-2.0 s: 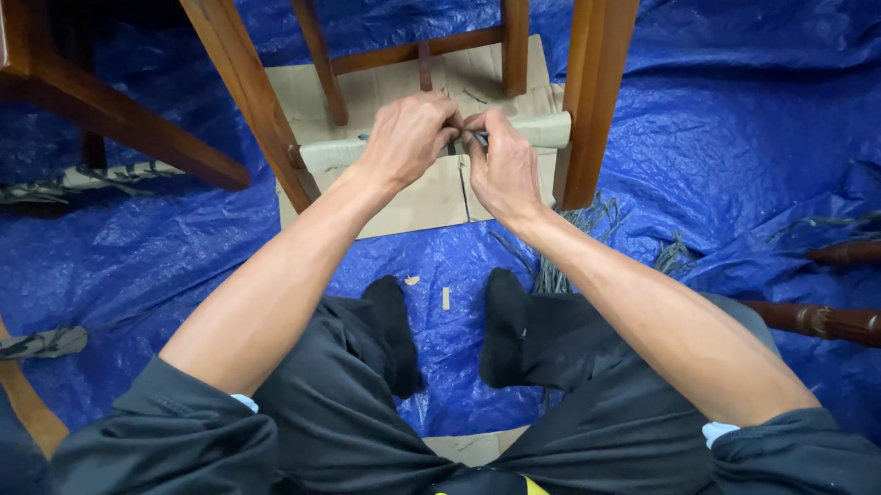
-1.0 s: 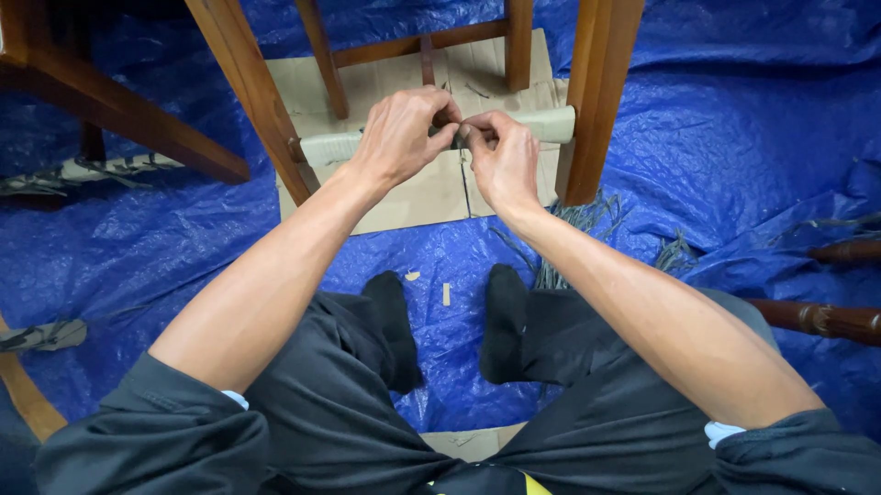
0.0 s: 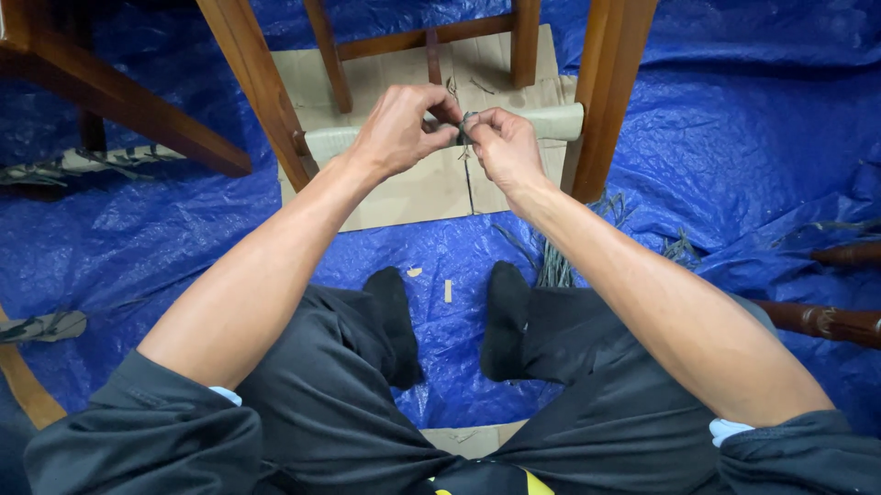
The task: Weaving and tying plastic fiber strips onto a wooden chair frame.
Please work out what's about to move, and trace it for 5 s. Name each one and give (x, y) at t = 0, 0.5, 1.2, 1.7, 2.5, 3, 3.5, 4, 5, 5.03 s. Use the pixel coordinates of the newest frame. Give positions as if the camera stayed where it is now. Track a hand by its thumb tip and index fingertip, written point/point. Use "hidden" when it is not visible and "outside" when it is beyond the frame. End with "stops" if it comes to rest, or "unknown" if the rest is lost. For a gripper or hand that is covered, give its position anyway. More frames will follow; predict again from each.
gray plastic fiber strip: (464, 128) (463, 128) (461, 132) (477, 150) stops
gray plastic fiber strip: hidden hidden hidden hidden hidden (570, 257) (699, 72) (534, 92) (493, 152) (492, 151)
left hand: (452, 129)/(454, 116) (449, 130)/(445, 121) (444, 125)/(437, 117) (436, 119)/(437, 101) (398, 62)/(402, 52) (416, 58)/(419, 49) (570, 98)/(572, 65) (553, 21)/(580, 32) (510, 113)/(493, 114) (510, 114)/(495, 112)
right hand: (470, 126)/(466, 129) (467, 127)/(465, 132) (479, 146)/(480, 147) (520, 134)/(526, 120) (530, 265)/(532, 256) (557, 254)/(562, 236) (742, 73)/(677, 50) (579, 78)/(560, 74) (508, 158)/(489, 162) (507, 158)/(489, 162)

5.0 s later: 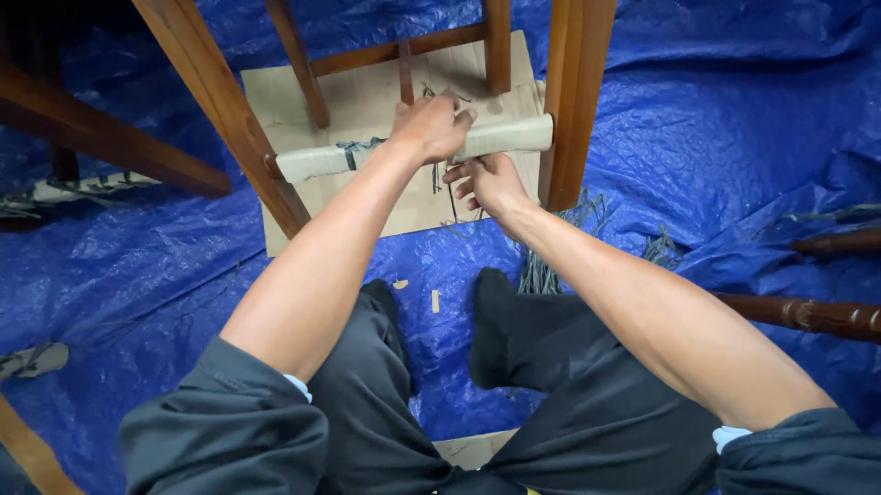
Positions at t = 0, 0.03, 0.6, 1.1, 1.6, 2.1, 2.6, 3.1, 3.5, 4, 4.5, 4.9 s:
gray plastic fiber strip: (457, 154) (456, 154) (463, 135) (474, 109) (484, 118) (462, 131) (460, 134) (459, 134) (472, 116) (467, 120) (457, 115) (469, 116)
left hand: (472, 115)/(456, 115) (472, 116)/(458, 113) (461, 99)/(441, 55) (467, 116)/(460, 110) (480, 128)/(470, 120) (464, 105)/(451, 103) (457, 98)/(444, 99) (455, 76)/(453, 80) (474, 127)/(472, 112) (466, 112)/(463, 106) (446, 88)/(447, 86) (443, 91)/(435, 86)
right hand: (472, 160)/(455, 165) (472, 160)/(454, 164) (472, 176)/(460, 191) (481, 78)/(473, 102) (477, 29)/(462, 51) (484, 163)/(478, 173) (449, 161)/(442, 168) (477, 172)/(474, 183) (485, 90)/(483, 110) (470, 124)/(468, 110) (455, 127)/(458, 122) (465, 103)/(464, 120)

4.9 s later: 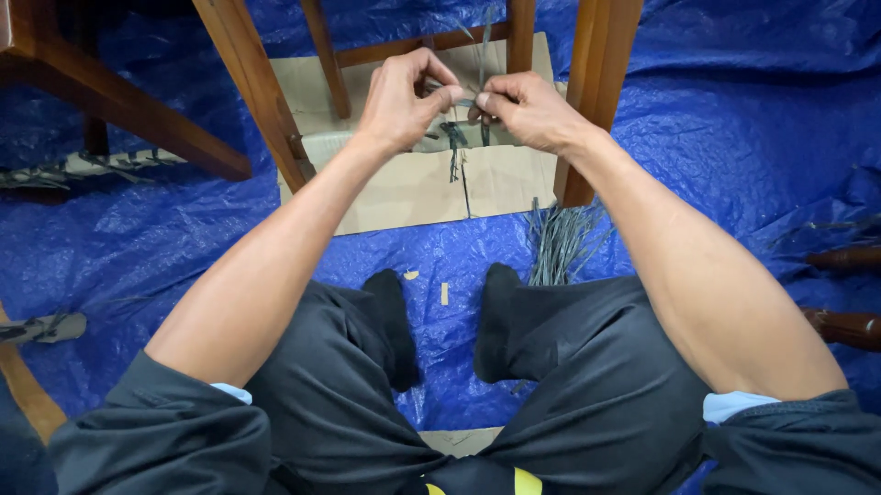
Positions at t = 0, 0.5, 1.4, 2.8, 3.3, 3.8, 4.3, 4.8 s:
gray plastic fiber strip: (482, 113) (478, 113) (473, 119) (478, 132) stops
left hand: (458, 88)/(449, 83) (477, 121)/(471, 95) (467, 107)/(463, 107) (457, 173)/(455, 173) (464, 143)/(460, 142) (468, 69)/(456, 76) (474, 121)/(462, 92) (457, 95)/(460, 101)
right hand: (478, 101)/(477, 118) (479, 110)/(485, 122) (493, 111)/(489, 101) (477, 116)/(482, 110) (485, 102)/(492, 103) (485, 115)/(478, 114) (478, 114)/(483, 128) (478, 116)/(482, 128)

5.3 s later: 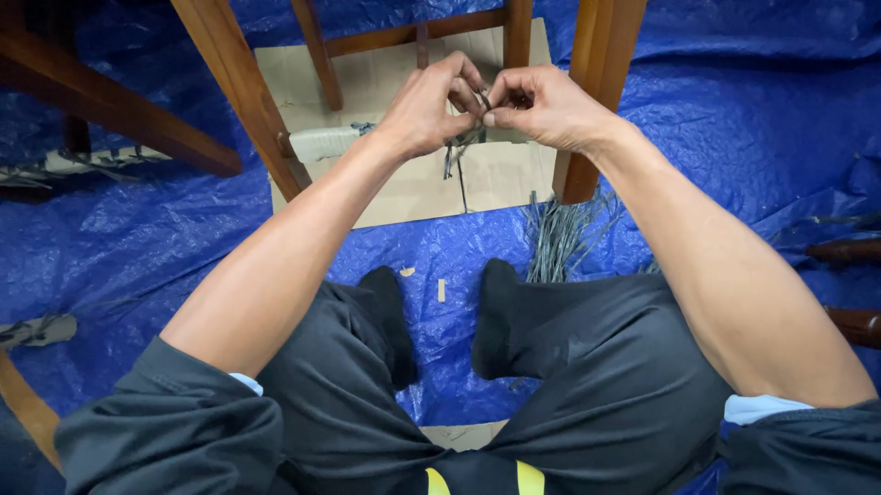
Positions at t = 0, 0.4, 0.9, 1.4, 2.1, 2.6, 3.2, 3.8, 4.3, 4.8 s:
gray plastic fiber strip: (482, 117) (482, 115) (481, 121) (485, 125) (514, 143) stops
gray plastic fiber strip: hidden hidden hidden hidden hidden hidden hidden (614, 296) (649, 290) (510, 181)
left hand: (476, 117)/(472, 85) (471, 106)/(466, 88) (468, 113)/(470, 106) (459, 106)/(455, 102) (304, 45)/(306, 34) (229, 181)/(235, 170) (111, 384)/(131, 375) unknown
right hand: (487, 121)/(488, 115) (488, 113)/(492, 95) (485, 114)/(494, 99) (500, 137)/(506, 129) (596, 44)/(596, 32) (640, 258)/(638, 247) (540, 376)/(540, 356) (610, 290)/(614, 296) (631, 284)/(622, 287) (508, 198)/(493, 196)

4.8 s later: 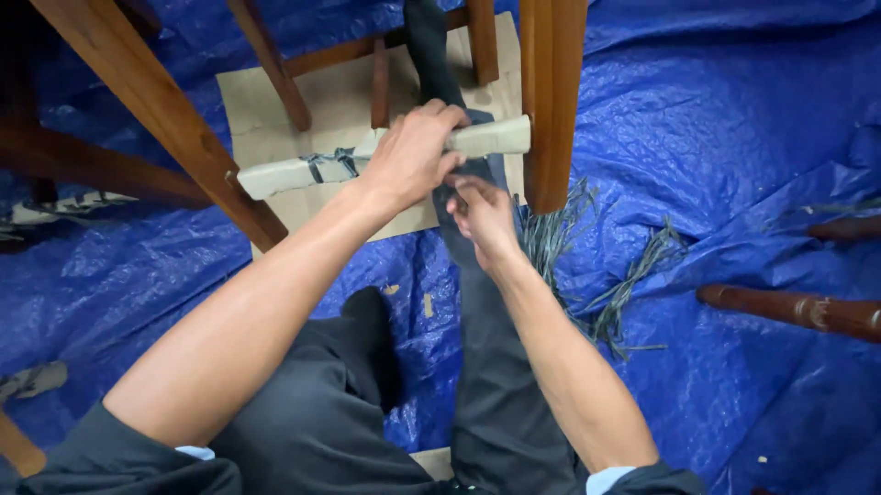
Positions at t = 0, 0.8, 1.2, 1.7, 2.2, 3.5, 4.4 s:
gray plastic fiber strip: (458, 168) (459, 160) (466, 134) (464, 110) (456, 137) (467, 135) (460, 140)
left hand: (463, 156)/(460, 121) (457, 123)/(448, 117) (466, 146)/(463, 134) (456, 146)/(459, 135) (458, 108)/(447, 104) (468, 141)/(459, 129) (430, 63)/(433, 62)
right hand: (461, 183)/(446, 182) (462, 198)/(449, 198) (496, 167)/(490, 175) (473, 48)/(469, 64) (463, 156)/(467, 125) (474, 152)/(478, 145) (479, 186)/(476, 182)

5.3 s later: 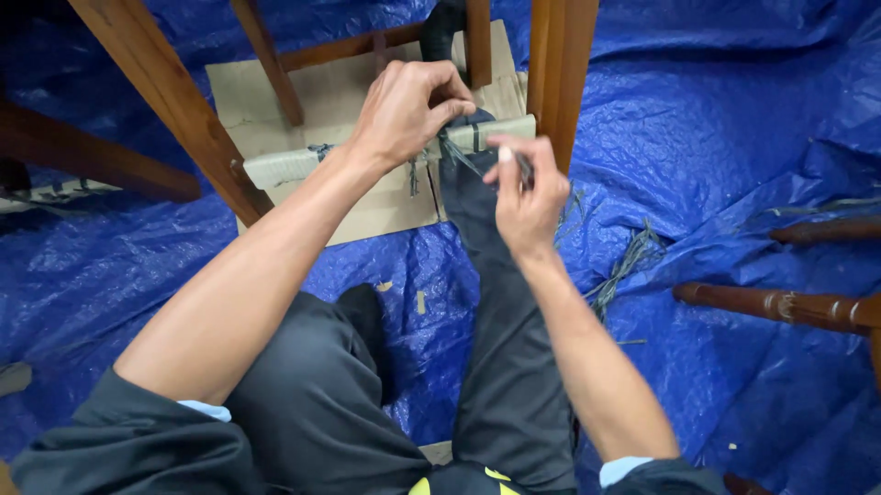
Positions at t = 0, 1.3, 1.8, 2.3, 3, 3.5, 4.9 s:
gray plastic fiber strip: (476, 135) (478, 122) (477, 124) (469, 121) (482, 107) (478, 113) (476, 128)
left hand: (468, 102)/(465, 97) (474, 111)/(464, 117) (482, 98)/(475, 107) (476, 80)/(466, 84) (459, 139)/(462, 107) (460, 130)/(464, 126) (465, 131)/(458, 127)
right hand: (511, 147)/(508, 146) (483, 129)/(488, 118) (483, 118)/(490, 116) (491, 134)/(493, 132) (484, 101)/(490, 104) (483, 101)/(484, 100) (482, 117)/(483, 119)

